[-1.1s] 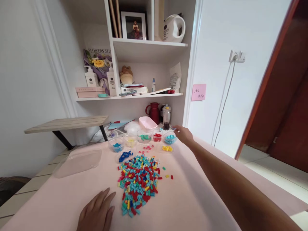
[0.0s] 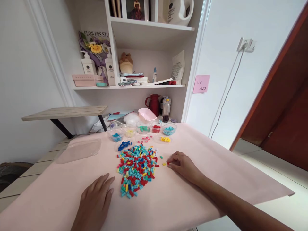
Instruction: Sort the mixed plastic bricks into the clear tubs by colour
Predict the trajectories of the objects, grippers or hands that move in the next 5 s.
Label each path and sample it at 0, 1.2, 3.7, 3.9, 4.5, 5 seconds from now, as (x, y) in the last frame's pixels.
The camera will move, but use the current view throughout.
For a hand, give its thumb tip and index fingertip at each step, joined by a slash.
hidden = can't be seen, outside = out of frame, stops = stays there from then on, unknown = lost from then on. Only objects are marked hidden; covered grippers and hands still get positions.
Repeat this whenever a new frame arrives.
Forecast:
small pinkish-red brick: (168, 164) (162, 118) hidden hidden hidden hidden
right hand: (171, 166)/(168, 164) (161, 118)/(161, 117) (158, 137)/(155, 139) (161, 146)/(157, 148) (162, 149)/(158, 150) (153, 160)/(144, 159)

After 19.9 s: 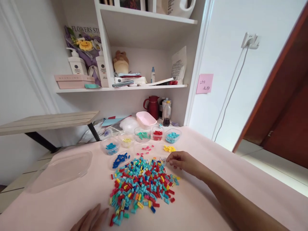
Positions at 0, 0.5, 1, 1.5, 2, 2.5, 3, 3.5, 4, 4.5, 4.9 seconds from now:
pile of mixed plastic bricks: (142, 185) (142, 185) (142, 185) (142, 185) (147, 183) (147, 181) stops
right hand: (170, 162)/(167, 164) (170, 169)/(168, 171) (169, 172)/(169, 175) (172, 172)/(168, 171) (172, 171)/(168, 171) (172, 171)/(167, 171) (171, 171)/(168, 171) (173, 171)/(168, 172) (175, 165)/(170, 166) (178, 182)/(171, 187) (181, 185)/(169, 182)

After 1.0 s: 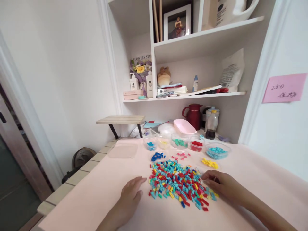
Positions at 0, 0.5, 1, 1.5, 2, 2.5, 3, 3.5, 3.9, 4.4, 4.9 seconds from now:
pile of mixed plastic bricks: (177, 183) (177, 183) (181, 179) (181, 174) stops
left hand: (142, 190)/(146, 180) (140, 164)/(139, 160) (150, 157)/(149, 155) (140, 154)/(141, 152) (146, 155)/(145, 154) (145, 158)/(145, 157) (146, 159)/(147, 157) stops
right hand: (206, 180)/(207, 185) (209, 181)/(205, 180) (210, 181)/(205, 179) (209, 181)/(204, 179) (209, 180)/(205, 180) (211, 181)/(205, 180) (214, 175)/(207, 175) (213, 187)/(205, 190) (216, 192)/(204, 186) (214, 173)/(209, 172) (210, 192)/(208, 182)

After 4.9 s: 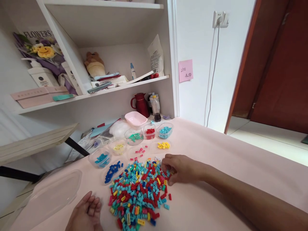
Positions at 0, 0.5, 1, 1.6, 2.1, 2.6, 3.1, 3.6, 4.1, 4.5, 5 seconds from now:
left hand: (93, 200)/(90, 196) (93, 200)/(91, 195) (93, 198)/(91, 196) (94, 198)/(91, 195) (95, 198)/(92, 194) (96, 198)/(93, 193) (96, 198)/(93, 193) (95, 197)/(93, 193) (96, 196)/(94, 192) stops
right hand: (172, 185)/(167, 173) (170, 171)/(166, 171) (170, 166)/(165, 170) (170, 177)/(165, 171) (171, 180)/(165, 175) (173, 179)/(170, 175) (173, 179)/(170, 174) (173, 178)/(165, 174) (172, 177)/(166, 175) (173, 179)/(170, 178) (167, 174)/(166, 172)

